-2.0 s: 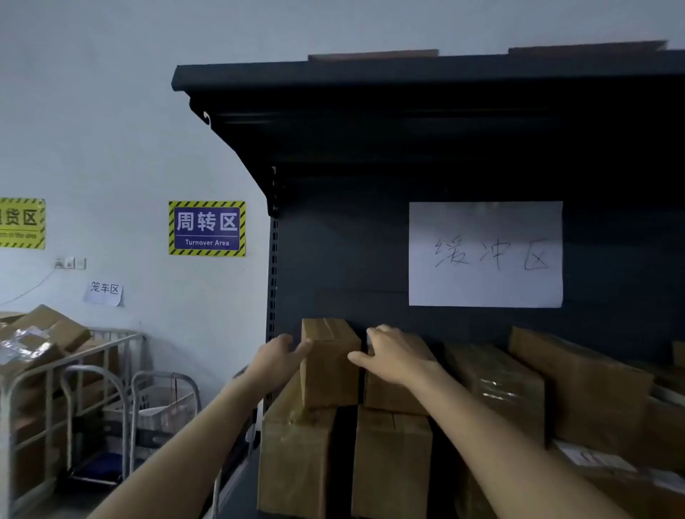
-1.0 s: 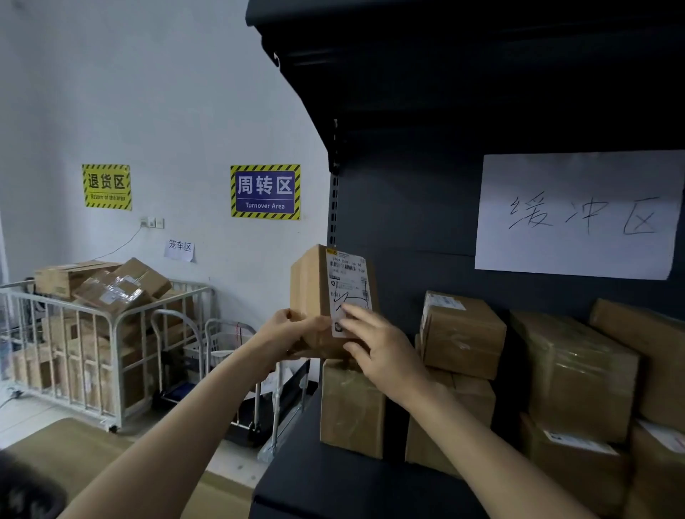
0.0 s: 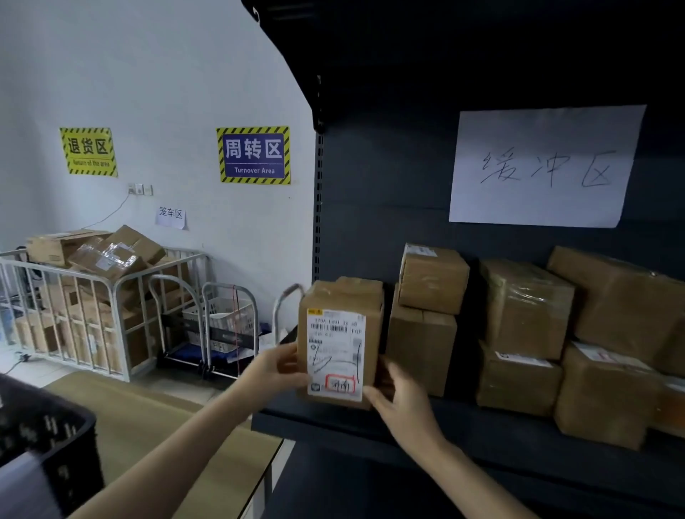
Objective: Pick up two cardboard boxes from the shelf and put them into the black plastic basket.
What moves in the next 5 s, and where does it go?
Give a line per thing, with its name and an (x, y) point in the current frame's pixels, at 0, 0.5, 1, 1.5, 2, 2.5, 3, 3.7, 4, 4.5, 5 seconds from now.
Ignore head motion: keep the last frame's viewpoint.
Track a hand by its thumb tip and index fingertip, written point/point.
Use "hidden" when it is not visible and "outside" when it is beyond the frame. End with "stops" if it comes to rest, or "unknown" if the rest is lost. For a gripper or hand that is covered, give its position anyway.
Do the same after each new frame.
cardboard box with scribbled label: (339, 348) (341, 365) (341, 365) (341, 365) (341, 365) (341, 365) (341, 365) (341, 365) (341, 367) (329, 352) (259, 344)
small cardboard box with sideways label: (433, 278) (433, 278) (433, 278) (436, 262) (460, 261) (468, 322) (439, 383) (432, 381) (411, 377) (405, 361) (346, 345)
left hand: (309, 381)/(318, 360) (342, 342)/(327, 301) (406, 267)/(385, 253) (433, 260)/(422, 231) (452, 270)/(418, 242) (459, 352)/(432, 293) (418, 418)/(402, 361) (334, 417)/(304, 402) (335, 423)/(315, 360) (321, 397)/(309, 352) (256, 401)/(232, 345)
right hand: (361, 383)/(369, 350) (408, 362)/(424, 331) (468, 283)/(482, 274) (464, 260)/(458, 271) (502, 277)/(473, 276) (503, 328)/(496, 305) (457, 417)/(465, 374) (442, 421)/(451, 373) (421, 414)/(433, 369) (416, 386)/(415, 353) (358, 366)/(354, 336)

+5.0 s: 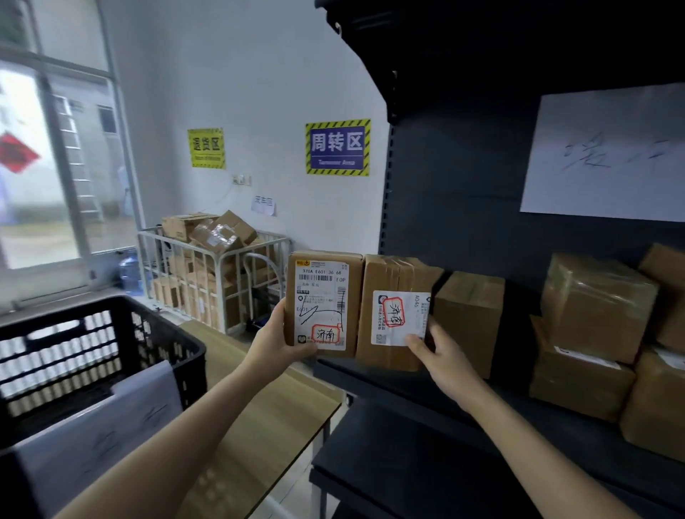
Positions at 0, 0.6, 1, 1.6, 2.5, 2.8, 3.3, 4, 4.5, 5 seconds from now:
cardboard box with scribbled label: (323, 303) (179, 303) (78, 295) (18, 314) (49, 380) (45, 394) (30, 395) (31, 393) (33, 376) (44, 374)
small cardboard box with sideways label: (396, 314) (261, 299) (166, 287) (98, 293) (103, 363) (99, 377) (83, 378) (83, 378) (80, 367) (81, 369)
left hand: (318, 347)/(303, 302) (178, 353)/(156, 308) (78, 339)/(50, 296) (24, 346)/outside (54, 399)/(26, 395) (47, 413)/(21, 414) (29, 417)/(3, 420) (41, 406)/(22, 400) (46, 380)/(27, 369) (51, 368)/(41, 363)
right hand: (404, 332)/(404, 307) (270, 313)/(265, 297) (173, 297)/(170, 282) (111, 291)/(109, 286) (116, 358)/(115, 364) (111, 371)/(109, 376) (95, 372)/(92, 376) (85, 383)/(80, 369) (82, 370)/(73, 353) (95, 359)/(90, 348)

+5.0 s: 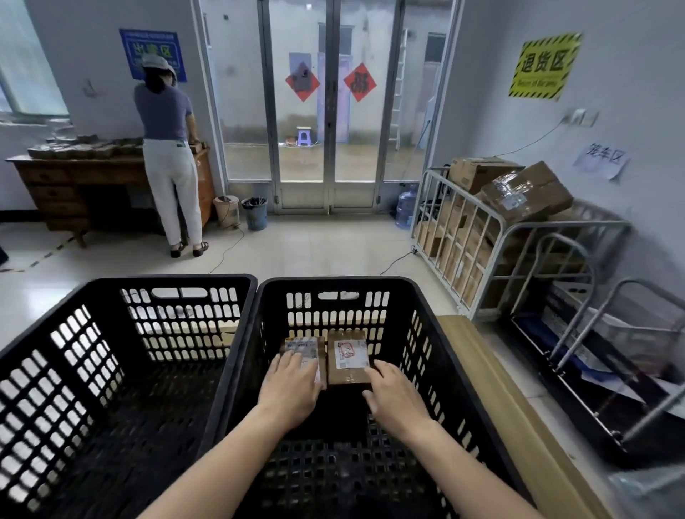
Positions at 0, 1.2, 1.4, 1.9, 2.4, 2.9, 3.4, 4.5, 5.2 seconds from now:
left hand: (320, 374)/(316, 353) outside unknown

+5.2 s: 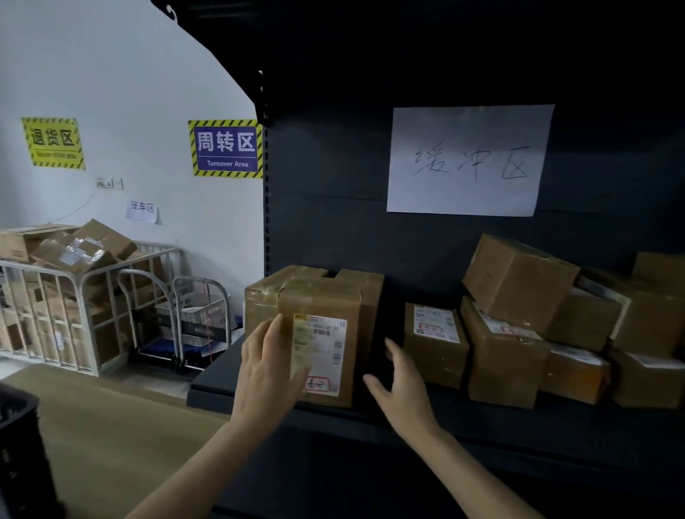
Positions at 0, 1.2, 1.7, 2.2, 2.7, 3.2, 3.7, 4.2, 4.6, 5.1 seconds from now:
cardboard box with yellowish tape: (318, 342) (318, 342) (318, 342) (318, 342) (318, 342) (323, 344) (326, 341) (292, 342) (188, 360) outside
small cardboard box with large label: (435, 342) (430, 341) (427, 348) (430, 360) (408, 352) (401, 353) (404, 350) (377, 346) (295, 354) (76, 391)
left hand: (306, 368)/(279, 314) (408, 325)/(403, 326) (401, 389)/(389, 355) (392, 410)/(384, 366) (301, 407)/(290, 383) (302, 403)/(292, 355) (302, 401)/(292, 354) (268, 411)/(257, 364) (162, 442)/(146, 384) outside
right hand: (363, 373)/(385, 332) (451, 339)/(464, 338) (444, 390)/(459, 376) (440, 406)/(455, 373) (415, 397)/(432, 352) (410, 401)/(426, 352) (414, 396)/(424, 347) (390, 391)/(398, 342) (309, 399)/(311, 358) (90, 447)/(103, 381)

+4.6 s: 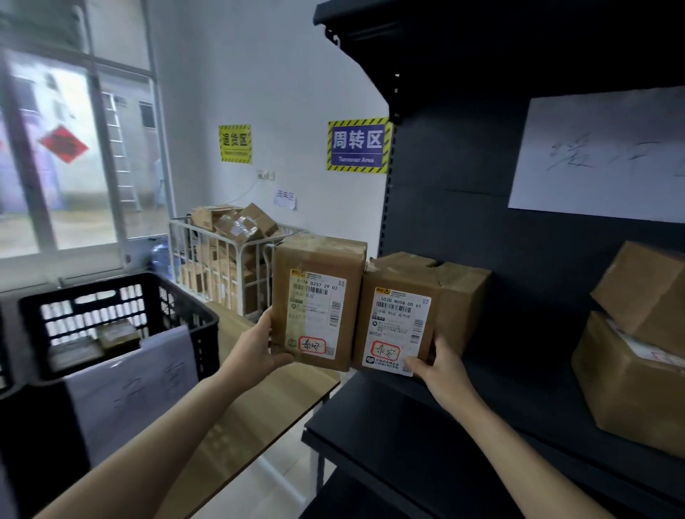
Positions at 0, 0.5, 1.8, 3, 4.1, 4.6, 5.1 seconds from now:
cardboard box with yellowish tape: (318, 303) (158, 300) outside outside stops
small cardboard box with large label: (396, 321) (250, 307) outside outside stops
left hand: (294, 357)/(289, 314) (138, 362)/(129, 313) outside outside outside outside outside
right hand: (403, 361)/(410, 327) (255, 344)/(265, 305) outside outside outside outside outside

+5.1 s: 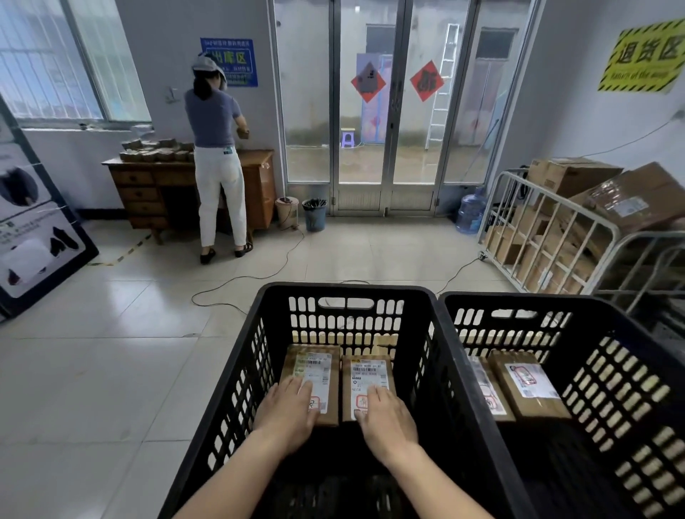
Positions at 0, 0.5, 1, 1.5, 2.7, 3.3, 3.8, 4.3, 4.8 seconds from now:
left hand: (318, 400)/(310, 370) (304, 424)/(294, 384) outside/(364, 454) outside unknown
right hand: (355, 405)/(365, 378) (375, 426)/(393, 396) outside unknown

